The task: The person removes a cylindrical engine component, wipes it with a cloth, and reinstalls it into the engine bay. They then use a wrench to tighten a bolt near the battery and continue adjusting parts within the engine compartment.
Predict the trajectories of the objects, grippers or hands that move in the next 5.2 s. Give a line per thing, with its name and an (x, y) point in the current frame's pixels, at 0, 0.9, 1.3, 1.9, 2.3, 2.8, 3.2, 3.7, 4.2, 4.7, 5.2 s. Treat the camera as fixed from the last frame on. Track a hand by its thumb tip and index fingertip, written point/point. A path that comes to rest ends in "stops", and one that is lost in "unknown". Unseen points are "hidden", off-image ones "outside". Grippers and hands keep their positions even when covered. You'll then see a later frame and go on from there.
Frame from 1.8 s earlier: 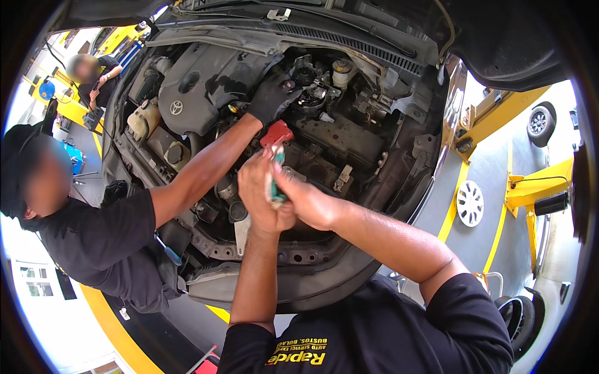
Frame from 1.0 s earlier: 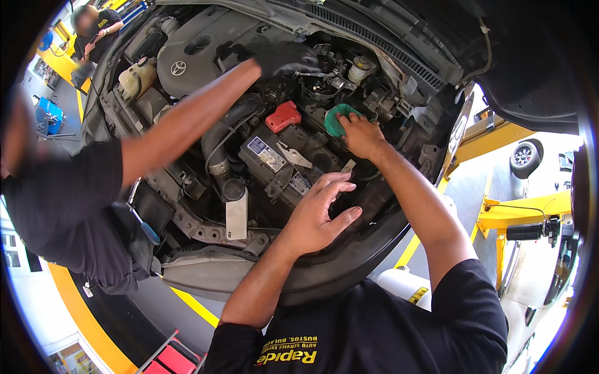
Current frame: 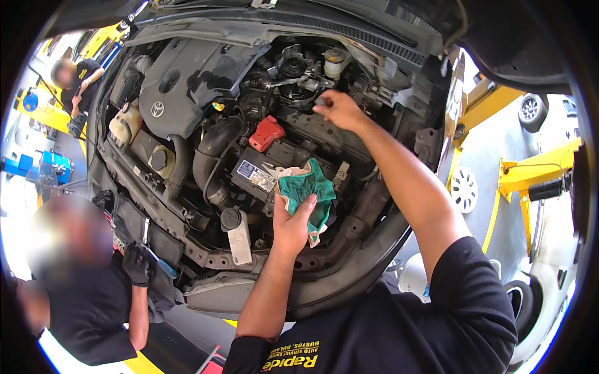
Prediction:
green and white cloth rag: (307, 194) (310, 195) (305, 193) (310, 189) (300, 194) (290, 157) (326, 209) (314, 213) (317, 212) (317, 213) (305, 211)
grey plastic connector: (322, 101) (315, 84) (318, 83) (317, 81) (311, 84) stops
left hand: (312, 196)/(298, 175) (318, 198)/(305, 175) (315, 198)/(301, 175) (320, 198)/(307, 175) (305, 195)/(293, 173) (348, 254)/(294, 164) (328, 207)/(309, 175) (311, 199)/(303, 184) (318, 203)/(309, 188) (317, 203)/(310, 190) (303, 199)/(295, 189)
right hand: (314, 109)/(320, 106) (319, 92)/(324, 85) (324, 91)/(330, 88) (323, 86)/(328, 84) (319, 99)/(324, 85) (300, 125)/(276, 137) (308, 187)/(294, 190) (274, 53)/(282, 59) (269, 55)/(277, 59) (279, 55)/(278, 53) (271, 62)/(276, 58)

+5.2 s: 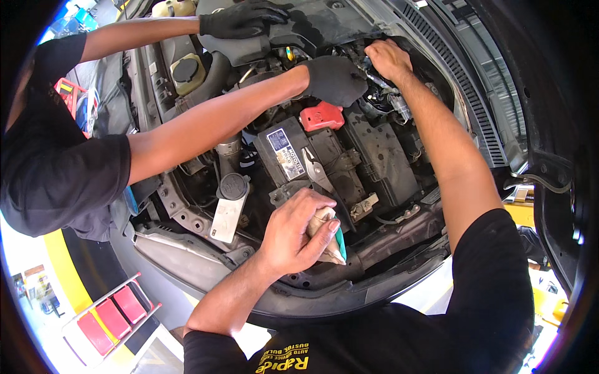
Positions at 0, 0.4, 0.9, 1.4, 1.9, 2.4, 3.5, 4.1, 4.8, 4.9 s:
green and white cloth rag: (328, 235) (322, 230) (325, 227) (333, 236) (346, 239) (336, 252) (234, 295) stops
left hand: (333, 220)/(330, 205) (328, 215)/(325, 200) (329, 215)/(325, 198) (337, 222)/(333, 207) (350, 230)/(340, 214) (348, 231)/(336, 209) (257, 295)/(225, 273) (249, 295)/(219, 276) stops
right hand: (366, 49)/(369, 49) (366, 46)/(369, 45) (369, 41)/(372, 41) (375, 37)/(377, 35) (385, 40)/(387, 37) (395, 36)/(392, 31) (373, 44)/(374, 43) (376, 39)/(380, 38) (377, 47)/(381, 48) (376, 43)/(378, 46)

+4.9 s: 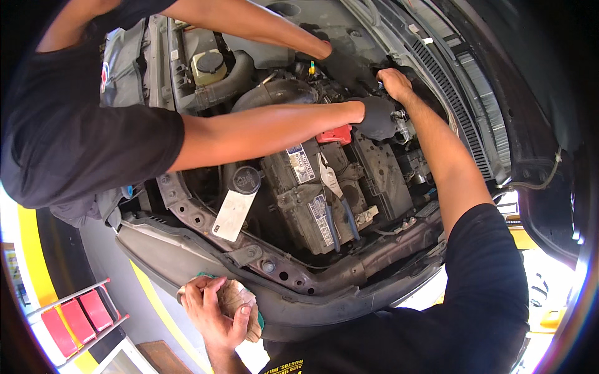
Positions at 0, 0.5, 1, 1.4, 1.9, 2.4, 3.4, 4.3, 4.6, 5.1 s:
green and white cloth rag: (234, 302) (233, 304) (235, 303) (235, 303) (234, 304) (234, 305) (367, 159) (370, 142) stops
left hand: (251, 304)/(221, 282) (250, 306)/(219, 283) (251, 299)/(221, 279) (251, 299)/(221, 281) (247, 298)/(220, 280) (241, 296)/(219, 284) (377, 126)/(356, 110) (378, 115)/(369, 102) stops
right hand: (380, 74)/(380, 77) (378, 73)/(379, 75) (379, 80)/(379, 80) (376, 74)/(375, 77) (373, 75)/(373, 79) (372, 74)/(373, 74) (369, 76)/(369, 77) (367, 73)/(371, 74) (373, 69)/(377, 77) (371, 69)/(373, 75)

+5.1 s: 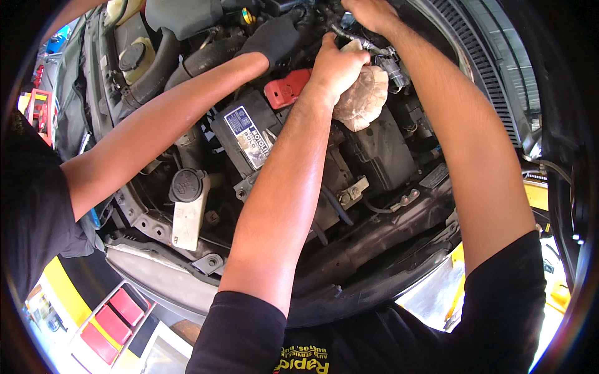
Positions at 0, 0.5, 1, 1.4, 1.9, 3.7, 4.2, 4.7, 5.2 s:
green and white cloth rag: (361, 93) (369, 92) (368, 90) (371, 91) (367, 92) (382, 87) (377, 88) stops
left hand: (363, 56)/(348, 40) (368, 54)/(352, 35) (364, 54)/(358, 41) (374, 56)/(353, 35) (372, 56)/(350, 34) (379, 51)/(345, 34) (371, 50)/(351, 35) stops
right hand: outside/(354, 5) outside (345, 6)/(353, 14) (353, 5)/(360, 10) (349, 4)/(357, 10) outside/(366, 6) (357, 1)/(362, 6) (350, 0)/(357, 8) outside/(363, 7)

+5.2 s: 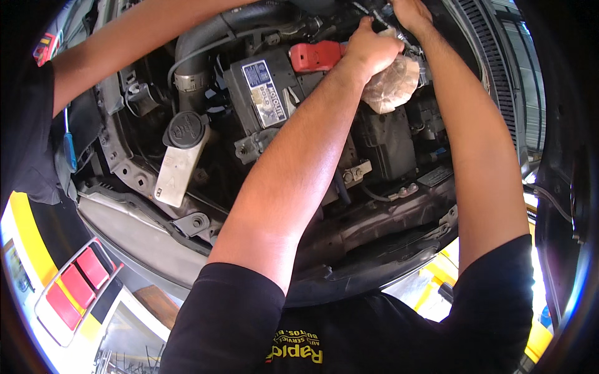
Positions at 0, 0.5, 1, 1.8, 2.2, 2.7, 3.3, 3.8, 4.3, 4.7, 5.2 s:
green and white cloth rag: (391, 80) (386, 76) (391, 80) (388, 60) (408, 69) (358, 46) (359, 42) (364, 42) (379, 57) stops
left hand: (394, 43)/(372, 19) (389, 43)/(367, 20) (397, 47)/(377, 24) (371, 22)/(350, 21) (393, 43)/(355, 34) (356, 25)/(355, 19) (351, 11)/(347, 31) (354, 13)/(363, 19) (362, 14)/(365, 11) (364, 13)/(369, 12) (365, 19)/(368, 18)
right hand: outside/(396, 4) outside outside outside/(389, 3) outside outside/(387, 3) outside outside/(393, 1) stops

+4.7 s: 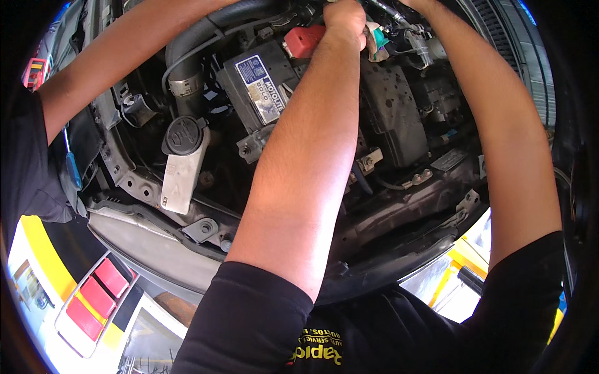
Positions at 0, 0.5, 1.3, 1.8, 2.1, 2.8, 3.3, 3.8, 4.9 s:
green and white cloth rag: (374, 39) (372, 37) (366, 39) (373, 38) (373, 40) (377, 39) (381, 41) (376, 39) (360, 35)
left hand: outside (355, 3)/(359, 1) (352, 5)/outside (359, 9)/(358, 4) (357, 7)/(357, 2) outside (361, 0)/outside (352, 2)/outside (363, 9)/outside

